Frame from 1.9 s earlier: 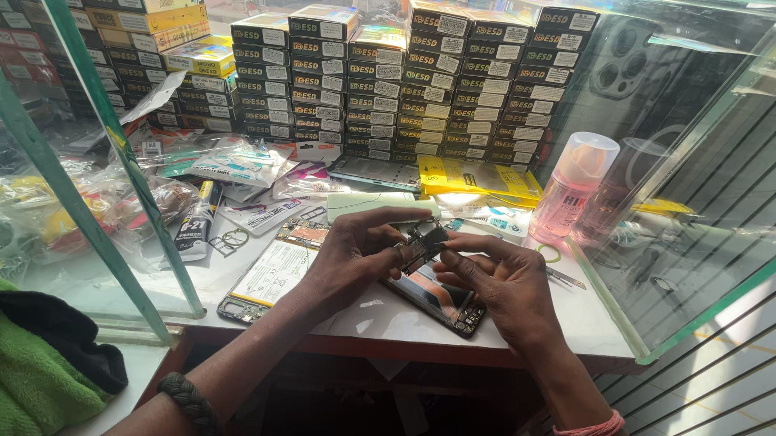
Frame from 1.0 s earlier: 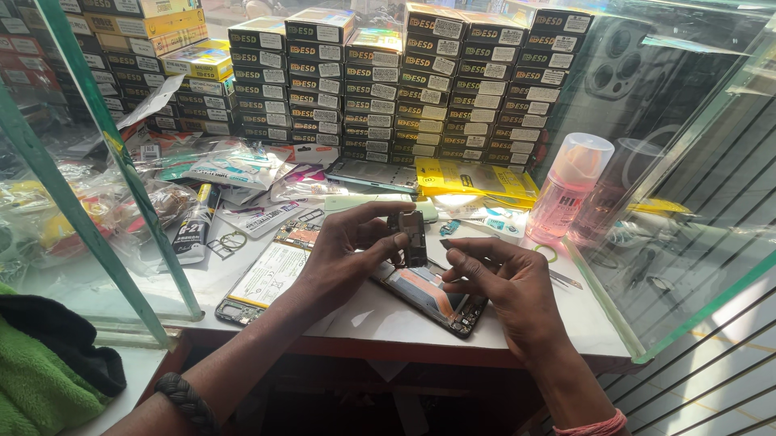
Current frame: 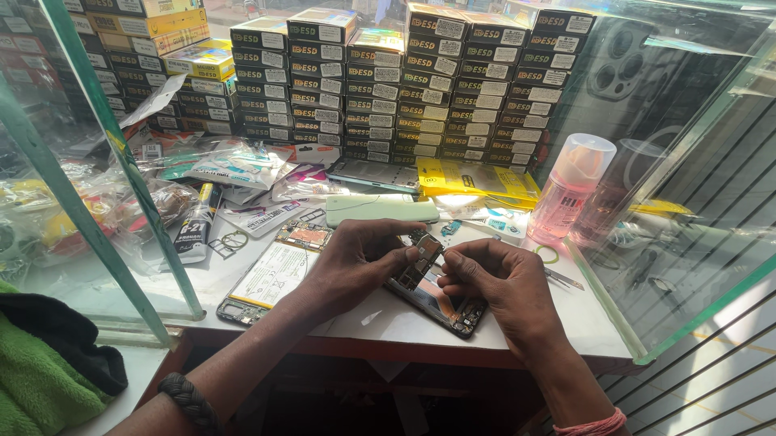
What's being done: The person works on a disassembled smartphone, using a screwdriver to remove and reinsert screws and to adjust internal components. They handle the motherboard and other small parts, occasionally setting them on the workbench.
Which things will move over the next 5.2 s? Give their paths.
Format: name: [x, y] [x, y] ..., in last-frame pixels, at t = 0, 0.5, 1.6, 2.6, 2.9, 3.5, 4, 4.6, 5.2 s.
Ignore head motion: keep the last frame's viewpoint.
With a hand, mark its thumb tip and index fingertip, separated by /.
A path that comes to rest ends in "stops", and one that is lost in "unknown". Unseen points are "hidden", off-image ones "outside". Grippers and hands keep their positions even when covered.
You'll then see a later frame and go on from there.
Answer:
small phone motherboard: [421, 259] [422, 258] [424, 258] [424, 258] [423, 258] [421, 258] [416, 256] [408, 249] [406, 250]
left hand: [416, 257]/[422, 230] [415, 254]/[419, 225] [412, 255]/[418, 230] [411, 257]/[417, 229] [411, 256]/[419, 230] [413, 257]/[417, 228] [416, 262]/[428, 236] [408, 244]/[413, 245] [415, 254]/[416, 256]
right hand: [455, 257]/[448, 256] [444, 271]/[439, 264] [434, 275]/[433, 277] [430, 274]/[431, 274] [429, 276]/[431, 273] [428, 276]/[427, 275] [450, 261]/[445, 254] stops

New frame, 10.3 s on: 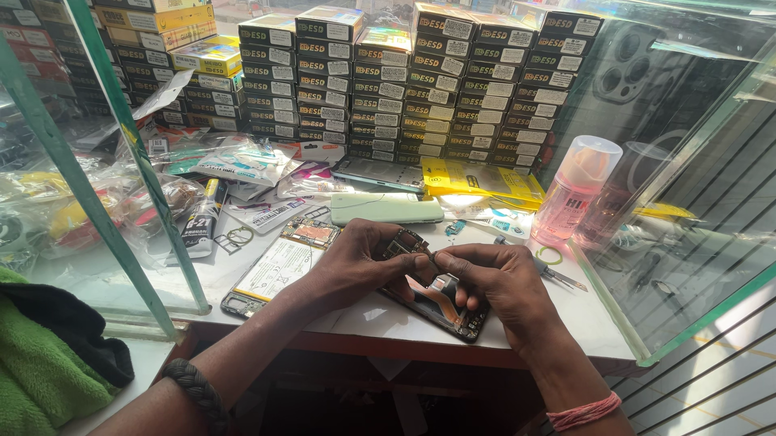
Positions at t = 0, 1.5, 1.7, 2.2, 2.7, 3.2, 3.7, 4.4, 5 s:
left hand: [423, 260]/[425, 261] [421, 251]/[423, 255] [422, 250]/[425, 252] [397, 232]/[418, 247] [403, 233]/[416, 253] [400, 227]/[418, 245] [404, 226]/[418, 247] [406, 230]/[422, 252] [409, 232]/[421, 256]
right hand: [446, 260]/[436, 260] [456, 251]/[445, 251] [454, 254]/[445, 248] [455, 260]/[448, 253] [440, 270]/[438, 265] [450, 264]/[448, 256] [436, 269]/[436, 257] [431, 262]/[431, 251] [426, 271]/[424, 262]

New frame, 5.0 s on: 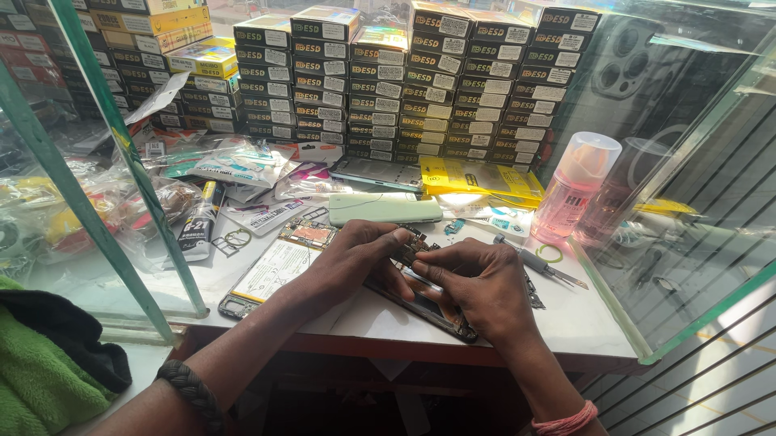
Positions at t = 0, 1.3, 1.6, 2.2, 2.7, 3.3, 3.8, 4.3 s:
small phone motherboard: [409, 247] [410, 246] [410, 246] [388, 197] [363, 222] [341, 248] [384, 260] hidden
phone display frame with orange flex cable: [421, 296] [421, 296] [421, 296] [421, 296] [421, 296] [421, 276] [442, 249] [437, 277]
opened phone body with white battery: [274, 270] [274, 270] [274, 270] [274, 270] [291, 289] [277, 287] [270, 273] [270, 273]
left hand: [404, 232]/[417, 255] [403, 231]/[416, 256] [404, 229]/[419, 250] [370, 186]/[393, 197] [358, 208]/[356, 216] [331, 235]/[332, 238] [390, 223]/[374, 218] [392, 231]/[405, 242]
right hand: [422, 271]/[420, 261] [426, 267]/[424, 259] [434, 263]/[432, 253] [519, 236]/[508, 236] [494, 245]/[480, 249] [392, 297]/[454, 255] [413, 264]/[478, 250] [470, 256]/[482, 220]

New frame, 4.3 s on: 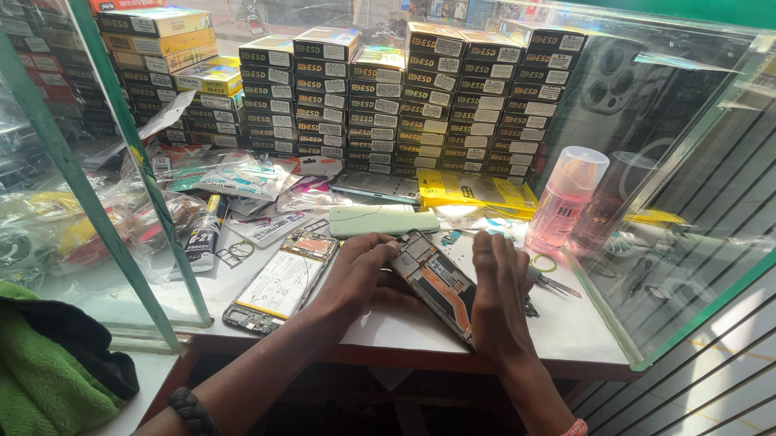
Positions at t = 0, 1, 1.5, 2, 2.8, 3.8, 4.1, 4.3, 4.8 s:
phone display frame with orange flex cable: [436, 286] [427, 282] [422, 281] stops
right hand: [469, 266]/[479, 231] [426, 274]/[422, 259] [417, 275]/[414, 262] [413, 281]/[410, 267] [414, 285]/[412, 269] [414, 285]/[410, 268] [408, 286]/[406, 271] [409, 282]/[405, 267] [409, 279]/[405, 264]

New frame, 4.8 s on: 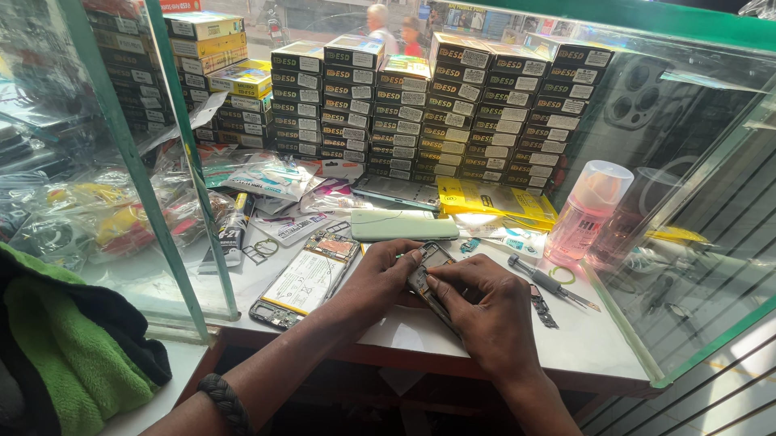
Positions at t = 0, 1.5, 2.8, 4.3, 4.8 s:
phone display frame with orange flex cable: [443, 286] [443, 288] [443, 287] [490, 321] [495, 362]
left hand: [416, 251]/[423, 254] [419, 253]/[429, 258] [420, 253]/[429, 257] [386, 224]/[423, 240] [388, 229]/[422, 244]
right hand: [434, 283]/[430, 268] [433, 287]/[431, 275] [436, 289]/[436, 274] [520, 346]/[536, 308] [519, 416]/[579, 379]

